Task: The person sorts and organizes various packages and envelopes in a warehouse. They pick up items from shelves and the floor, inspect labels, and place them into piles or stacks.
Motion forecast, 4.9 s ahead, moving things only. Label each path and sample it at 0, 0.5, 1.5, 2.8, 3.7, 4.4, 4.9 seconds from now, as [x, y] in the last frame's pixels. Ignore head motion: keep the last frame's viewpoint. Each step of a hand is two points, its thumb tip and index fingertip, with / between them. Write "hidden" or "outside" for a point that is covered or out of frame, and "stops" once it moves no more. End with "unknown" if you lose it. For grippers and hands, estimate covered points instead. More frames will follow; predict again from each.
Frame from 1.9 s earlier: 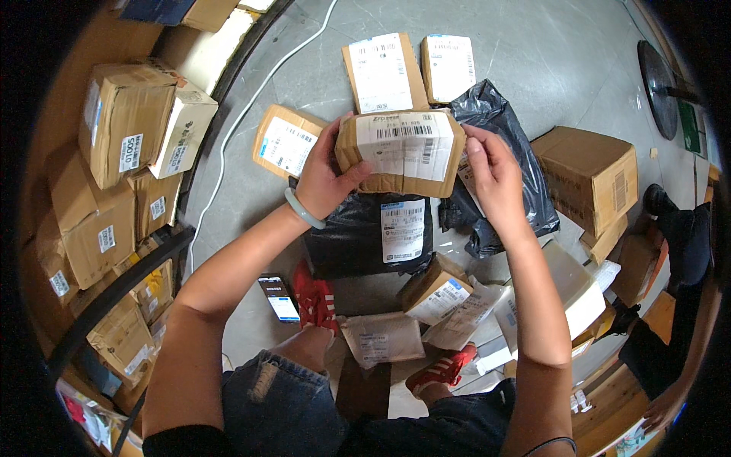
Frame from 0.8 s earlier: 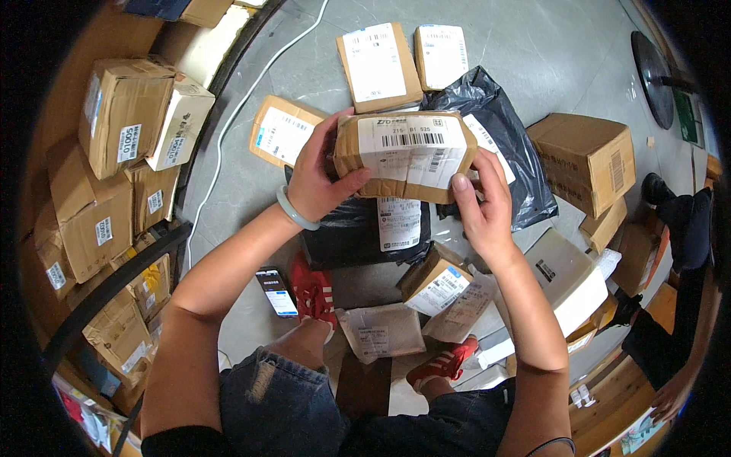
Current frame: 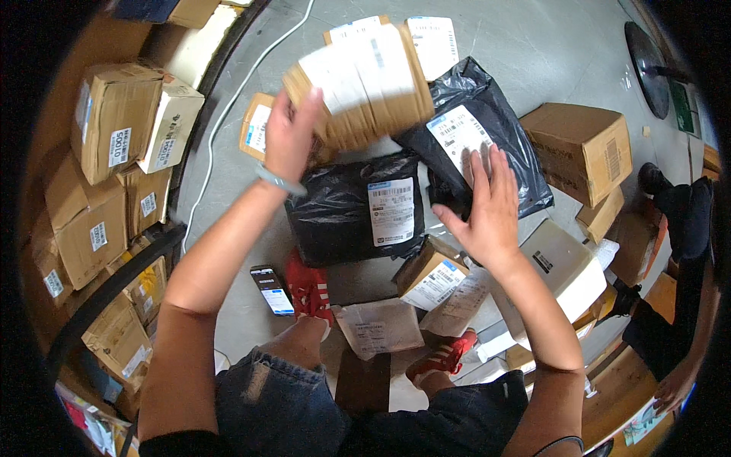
worn taped cardboard box: [360, 89] [341, 60] stops
large dark gray mailer bag: [477, 143] [476, 147] [430, 57] [430, 72] stops
tall printed cardboard box: [578, 151] [578, 151] [578, 151] [530, 181] [572, 185] stops
small cardboard box with large label: hidden hidden hidden hidden [574, 309] [574, 309] [554, 337]
left hand: [321, 95]/[315, 88] [324, 119]/[301, 97] [373, 26]/[377, 19] [497, 159]/[496, 159] [499, 248]/[498, 217] [469, 363]/[484, 351] [533, 337]/[524, 324]
right hand: [444, 204]/[476, 151] [517, 200]/[544, 184] [485, 184]/[504, 189] [494, 253]/[531, 239] [560, 321]/[574, 312] [559, 295]/[566, 312] [530, 332]/[538, 335]

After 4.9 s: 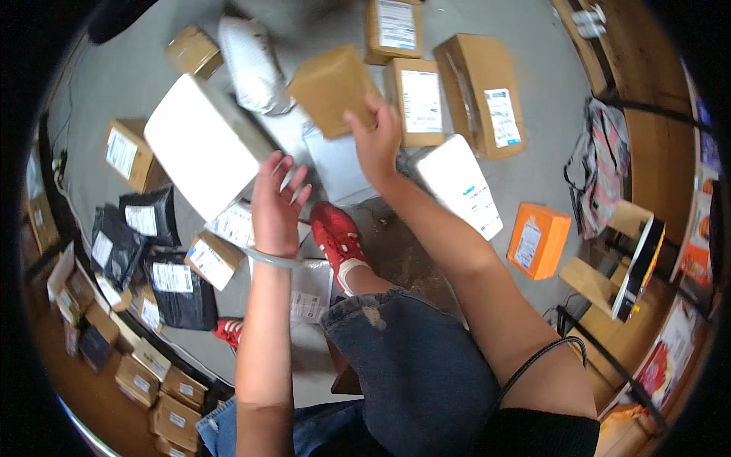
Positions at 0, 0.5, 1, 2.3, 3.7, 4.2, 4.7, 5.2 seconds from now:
small cardboard box with large label: [335, 89] [340, 210] [362, 215] [314, 183] stops
left hand: [258, 164]/[280, 156] [279, 217]/[306, 198] [327, 251]/[294, 229] [310, 200]/[295, 192] [235, 124]/[194, 116] stops
right hand: [348, 120]/[365, 103] [400, 266]/[406, 222] [431, 167]/[381, 146] [399, 151]/[450, 130] [393, 149]/[445, 127] [394, 149]/[445, 127] [408, 148]/[448, 130] [483, 146]/[531, 143]

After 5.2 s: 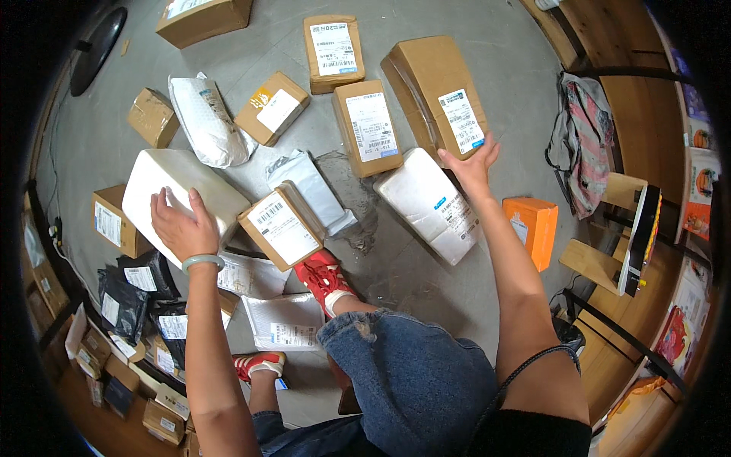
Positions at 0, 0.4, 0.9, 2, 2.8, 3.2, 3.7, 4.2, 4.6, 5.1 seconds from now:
flat cardboard box with clear tape: [154, 117] [154, 117] [154, 117] [165, 83] [156, 170] [154, 172] [127, 158] [130, 138] stops
cardboard box with blue-marked label: [203, 18] [203, 18] [203, 18] [203, 18] [203, 18] [203, 18] [203, 18] [203, 18] [213, 10] [190, 35]
right hand: [444, 150]/[495, 135] [437, 158]/[479, 139] [279, 103]/[279, 70] [180, 55]/[141, 88] [131, 141]/[134, 157] [129, 147]/[135, 164] [115, 120]/[123, 146] [145, 104]/[143, 66] [229, 18]/outside [197, 65]/[228, 7]

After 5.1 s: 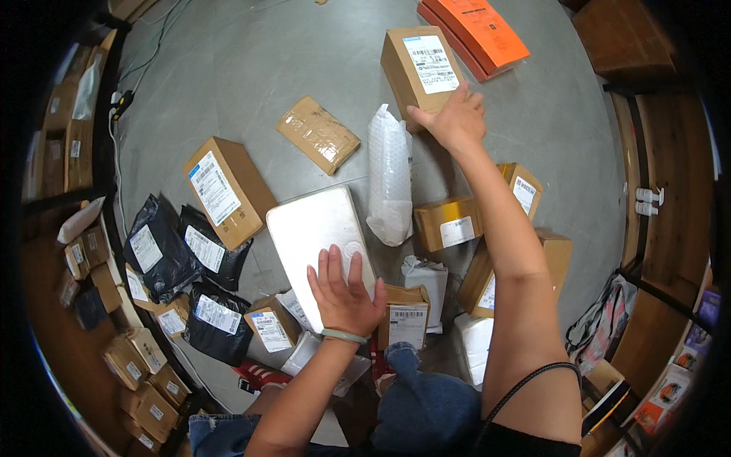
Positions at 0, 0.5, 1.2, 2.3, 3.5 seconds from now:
flat orange box: [476, 33] [476, 33] [466, 28] [472, 146] [469, 435]
left hand: [376, 282]/[353, 254] [375, 282]/[352, 253] [371, 286]/[347, 258] [356, 323]/[345, 306] outside
right hand: [411, 115]/[470, 84] [411, 114]/[469, 84] [467, 69]/[486, 57] [468, 196]/[472, 176] [477, 433]/[480, 417]

